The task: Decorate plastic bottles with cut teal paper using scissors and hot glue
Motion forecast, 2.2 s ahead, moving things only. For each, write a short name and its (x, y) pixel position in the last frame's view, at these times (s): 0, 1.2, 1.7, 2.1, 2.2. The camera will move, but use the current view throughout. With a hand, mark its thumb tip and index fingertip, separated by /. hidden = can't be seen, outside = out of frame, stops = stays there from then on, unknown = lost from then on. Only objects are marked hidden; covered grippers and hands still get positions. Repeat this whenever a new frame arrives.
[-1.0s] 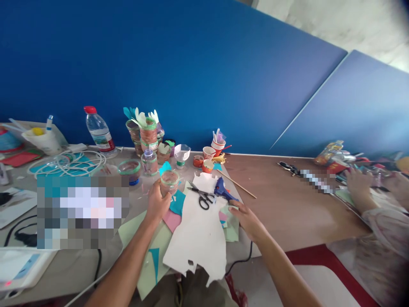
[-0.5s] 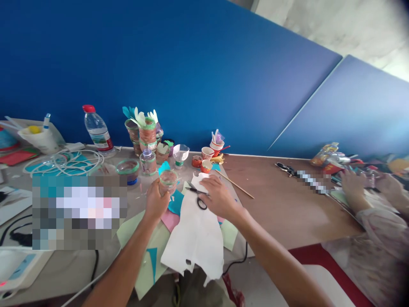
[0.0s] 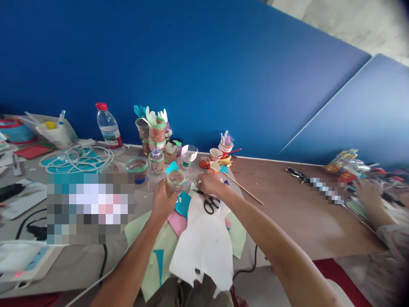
white marker with green band: hidden (218, 192) (216, 193) (246, 179) (254, 186)
white paper sheet with cut edges: (204, 240) (211, 251) stops
black-handled scissors: (208, 200) (221, 212) stops
right hand: (201, 184)/(201, 181) (223, 188)/(220, 190) (212, 186)/(214, 186) (234, 172)/(232, 171) (238, 177)/(237, 177)

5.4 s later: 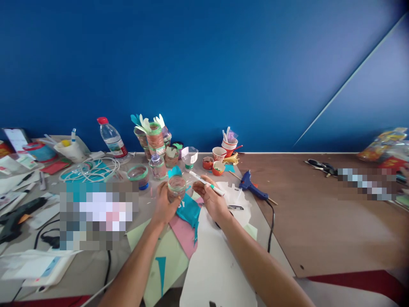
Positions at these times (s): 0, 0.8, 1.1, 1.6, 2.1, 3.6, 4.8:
white marker with green band: (206, 183) (202, 188) (202, 186) (197, 201) (196, 205) (192, 217) (169, 195)
white marker cap: (193, 174) (194, 175) (189, 185) (194, 189) (198, 192) (217, 181) hidden
left hand: (178, 195)/(173, 183) (177, 194)/(172, 177) (171, 193)/(165, 177) (193, 207)/(195, 194) (198, 205)/(200, 210) (196, 202)/(202, 203) (168, 193)/(166, 191)
right hand: (206, 184)/(203, 177) (198, 190)/(195, 180) (213, 182)/(202, 183) (201, 192)/(191, 202) (194, 194)/(189, 197) (219, 177)/(215, 180) (189, 200)/(191, 202)

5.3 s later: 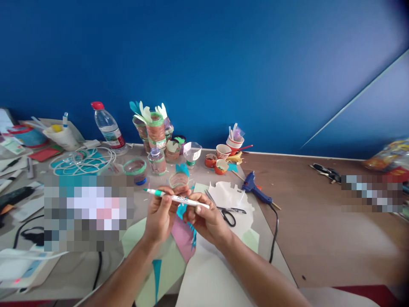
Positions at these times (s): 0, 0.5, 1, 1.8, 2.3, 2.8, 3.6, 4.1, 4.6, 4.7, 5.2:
clear plastic bottle section with teal paper petals: (180, 182) (180, 182) (177, 185) (187, 187) (182, 184) (185, 186) stops
white marker with green band: (178, 199) (205, 177) (221, 180) (210, 190) (235, 189) (225, 204) (223, 209) (220, 207) (222, 207) (222, 206) (226, 205)
left hand: (169, 195)/(170, 195) (165, 194)/(159, 180) (181, 198)/(165, 174) (192, 202)/(189, 186) (188, 198)/(180, 182) (191, 199)/(182, 183) stops
right hand: (197, 206)/(192, 200) (228, 189)/(217, 184) (231, 179)/(227, 180) (198, 199)/(202, 181) (241, 184)/(229, 180) (213, 197)/(206, 196) (205, 199)/(202, 195) (205, 199)/(201, 195) (209, 197)/(204, 195) (210, 196)/(205, 195) (214, 195)/(208, 195)

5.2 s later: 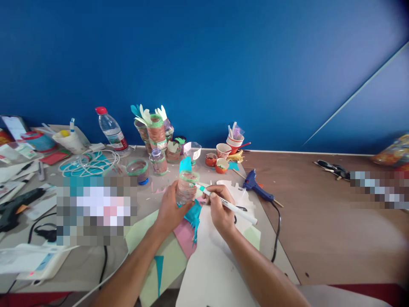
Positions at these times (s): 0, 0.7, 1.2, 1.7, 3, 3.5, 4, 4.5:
white marker with green band: (224, 202) (220, 204) (220, 204) (222, 202) (231, 198) (230, 199) (232, 196) (233, 192)
left hand: (192, 200)/(181, 181) (191, 200)/(179, 181) (192, 200)/(181, 182) (192, 200)/(181, 182) (193, 199)/(183, 182) (194, 200)/(186, 183) stops
right hand: (213, 192)/(207, 192) (206, 194)/(202, 193) (206, 195)/(202, 194) (209, 193)/(205, 191) (218, 187)/(213, 187) (216, 188)/(211, 189) (219, 185)/(214, 186) (220, 184)/(215, 186)

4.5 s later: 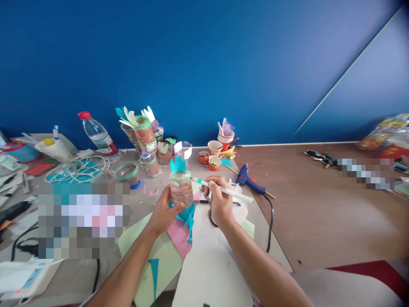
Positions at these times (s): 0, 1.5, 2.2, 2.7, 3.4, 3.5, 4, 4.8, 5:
white marker with green band: (222, 189) (223, 190) (222, 195) (220, 196) (215, 196) (212, 201) (206, 209) stops
right hand: (210, 182)/(205, 184) (210, 183)/(205, 184) (208, 186)/(203, 186) (205, 187)/(201, 188) (204, 191)/(198, 186) (199, 195)/(192, 188) (191, 201)/(184, 197) stops

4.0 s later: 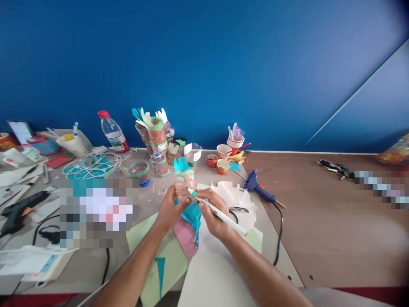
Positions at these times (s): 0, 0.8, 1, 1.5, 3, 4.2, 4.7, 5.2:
white marker with green band: (217, 211) (216, 212) (215, 211) (218, 210) (228, 201) (227, 203) (221, 208) (219, 209)
right hand: (202, 202)/(194, 198) (201, 203)/(194, 198) (200, 203)/(193, 198) (202, 200)/(196, 197) (212, 192)/(207, 191) (212, 193)/(206, 192) (206, 199)/(199, 196) (204, 199)/(197, 198)

